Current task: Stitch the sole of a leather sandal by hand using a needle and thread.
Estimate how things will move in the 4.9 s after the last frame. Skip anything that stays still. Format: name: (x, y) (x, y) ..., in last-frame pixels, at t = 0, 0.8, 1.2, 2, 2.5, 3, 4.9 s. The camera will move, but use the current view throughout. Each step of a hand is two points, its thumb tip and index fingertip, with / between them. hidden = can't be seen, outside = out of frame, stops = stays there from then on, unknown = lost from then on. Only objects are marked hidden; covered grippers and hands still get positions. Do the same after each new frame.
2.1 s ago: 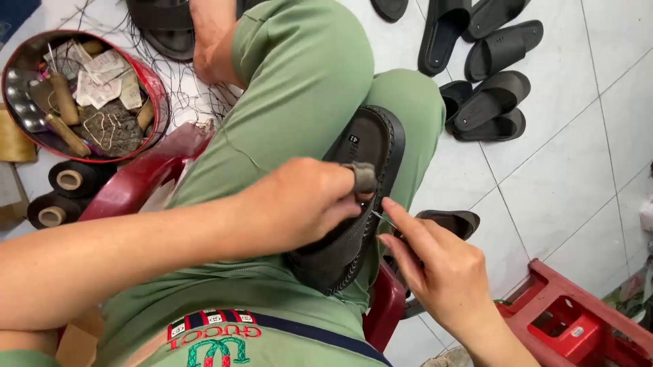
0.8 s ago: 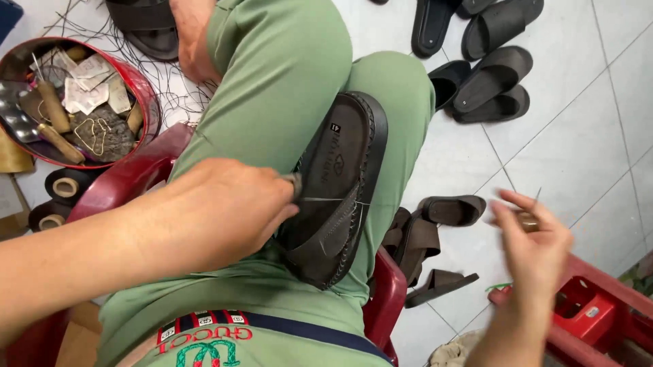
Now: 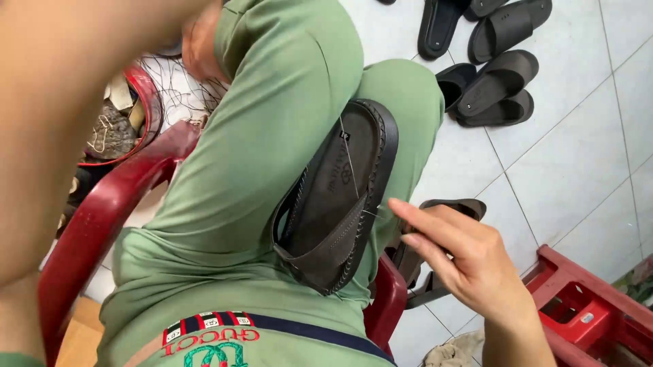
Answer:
wooden-handled stitching awl: (410, 225) (396, 220) (405, 222) (407, 227) (437, 234) (571, 212) (405, 198)
dark leather sandal with stitched sole: (340, 197) (339, 185) (338, 185) (331, 202) (335, 180) stops
thin stitching thread: hidden (361, 174) (361, 167) (354, 203) (303, 162) (366, 204) (345, 147)
right hand: (408, 238)/(395, 201) (414, 228)/(382, 196) (388, 221)/(384, 208) (404, 231)/(388, 196) (399, 237)/(399, 235) (551, 186)/(548, 192) (404, 209)/(384, 171)

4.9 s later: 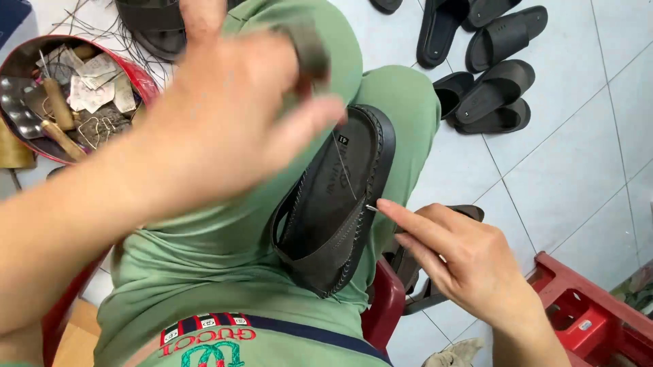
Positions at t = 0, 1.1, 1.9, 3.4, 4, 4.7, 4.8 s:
wooden-handled stitching awl: (406, 226) (402, 231) (449, 222) (412, 224) (401, 220) stops
dark leather sandal with stitched sole: (337, 201) (335, 211) (347, 177) (347, 177) (341, 189) (320, 205) (325, 206)
thin stitching thread: (349, 178) (357, 210) (352, 192) hidden (357, 181) (348, 202) (346, 206)
left hand: (347, 166)/(313, 151) (351, 219)/(355, 219) (358, 257)/(358, 259) unknown
right hand: (405, 237)/(386, 201) (389, 233)/(387, 200) (403, 225)/(398, 210) (408, 235)/(392, 200) (400, 224)/(379, 196) (387, 225)/(391, 188) (384, 227)/(388, 189)

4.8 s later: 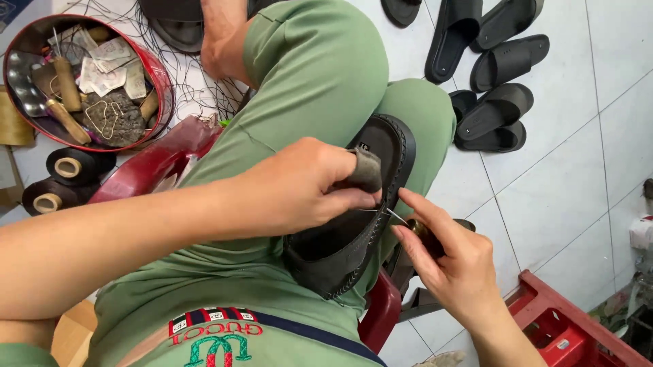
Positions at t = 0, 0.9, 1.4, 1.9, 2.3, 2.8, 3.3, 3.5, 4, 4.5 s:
wooden-handled stitching awl: (416, 228) (430, 227) (543, 226) (437, 209) (453, 214) (476, 222) (426, 223) (425, 219) (418, 214) (429, 215)
thin stitching thread: (367, 210) (349, 189) (380, 210) (384, 206) (401, 221) (404, 215) (368, 180) (382, 185) (332, 104) (297, 106)
left hand: (374, 209)/(372, 208) (373, 257)/(367, 267) (343, 282)/(359, 258) (355, 332)/(328, 309) (382, 216)/(365, 222) (446, 62)/(419, 74) (219, 10)/(204, 40) (359, 187)/(346, 150) (369, 212)/(364, 178) (370, 227)/(358, 226)
right hand: (398, 234)/(406, 196) (407, 226)/(400, 204) (508, 204)/(513, 197) (408, 218)/(402, 219) (415, 225)/(417, 225) (433, 227)/(428, 225) (425, 234)/(410, 197) (426, 230)/(407, 196) (413, 227)/(403, 197) (410, 217)/(414, 189)

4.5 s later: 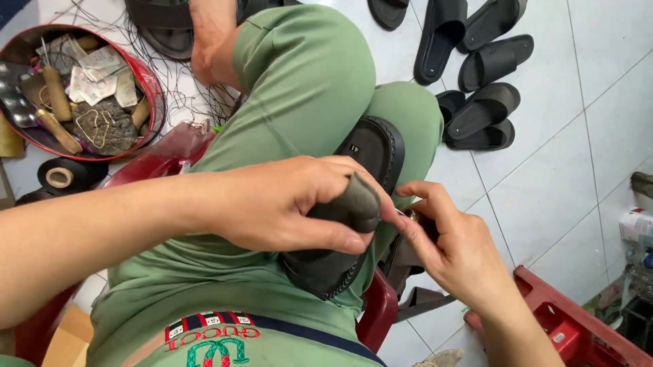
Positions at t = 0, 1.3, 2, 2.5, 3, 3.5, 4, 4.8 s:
wooden-handled stitching awl: (418, 221) (416, 223) (434, 229) (488, 209) (422, 218) (412, 207) (420, 209) (457, 223)
thin stitching thread: (286, 122) (300, 132) (385, 211) (374, 195) (372, 191) (371, 188) (373, 191) (378, 198)
left hand: (360, 237)/(348, 236) (381, 189)/(346, 196) (422, 158)/(438, 171) (410, 65)/(415, 21) unknown
right hand: (401, 224)/(403, 197) (391, 221)/(394, 218) (396, 233)/(396, 227) (446, 207)/(442, 209) (421, 225)/(399, 191) (410, 216)/(400, 191) (403, 213)/(406, 179) (420, 235)/(415, 202)

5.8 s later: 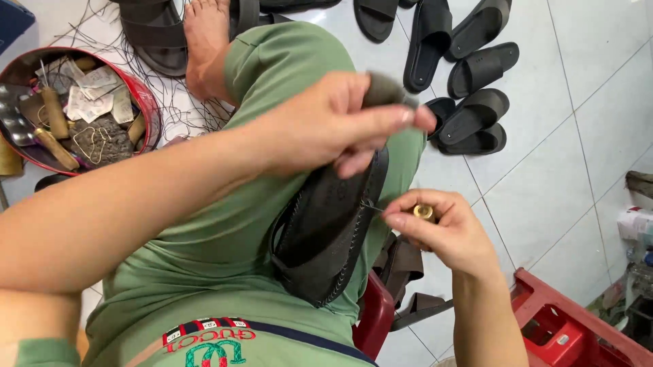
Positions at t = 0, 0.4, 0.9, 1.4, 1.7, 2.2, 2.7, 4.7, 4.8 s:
wooden-handled stitching awl: (423, 212) (467, 205) (409, 215) (402, 210) (402, 207) (416, 219) (445, 226) (407, 212) (406, 211)
thin stitching thread: (373, 208) (381, 199) (350, 179) (362, 191) (360, 193) (356, 198) (364, 197) hidden (356, 176)
left hand: (410, 124)/(425, 140) (394, 35)/(381, 9) (335, 76)/(329, 40) (358, 212)/(352, 164) (355, 205)/(341, 186) (344, 195)/(335, 179) (327, 152)/(331, 141) unknown
right hand: (388, 225)/(384, 219) (427, 204)/(420, 204) (403, 225)/(385, 190) (403, 221)/(390, 191) (390, 214)/(394, 199) (415, 227)/(391, 184) (411, 244)/(404, 205) (403, 220)/(386, 187) (405, 219)/(385, 185)

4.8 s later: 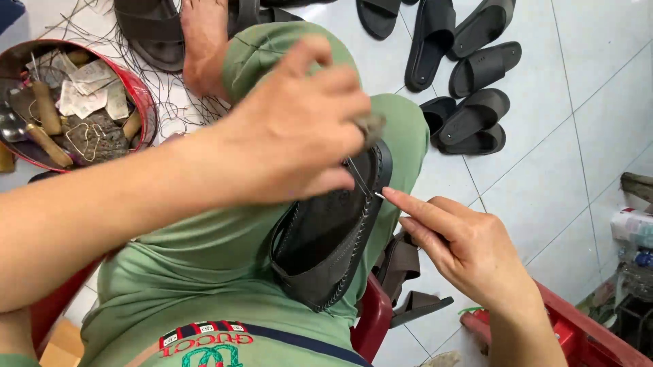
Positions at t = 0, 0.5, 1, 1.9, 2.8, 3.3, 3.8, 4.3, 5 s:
wooden-handled stitching awl: (410, 216) (403, 211) (420, 222) (458, 206) (438, 205) (413, 210) (405, 208) (412, 206) (449, 237)
dark leather sandal with stitched sole: (332, 222) (330, 223) (330, 223) (330, 223) (330, 223) (330, 223) (329, 220) (315, 230) (326, 228)
thin stitching thread: (360, 180) (311, 109) (356, 199) (382, 204) (380, 197) (357, 179) (361, 186) (368, 190) (379, 197)
left hand: (345, 176)/(347, 123) (354, 207)/(339, 182) (344, 194)/(337, 178) (365, 180)/(345, 182) (396, 29)/(364, 43) (319, 48)/(340, 33) (358, 211)/(343, 158) (362, 219)/(364, 213) (331, 171)/(329, 173)
right hand: (409, 224)/(389, 190) (390, 215)/(395, 205) (419, 228)/(397, 183) (430, 205)/(433, 214) (408, 206)/(397, 206) (413, 222)/(394, 187) (409, 221)/(391, 186) (392, 207)/(395, 188) (453, 231)/(437, 221)

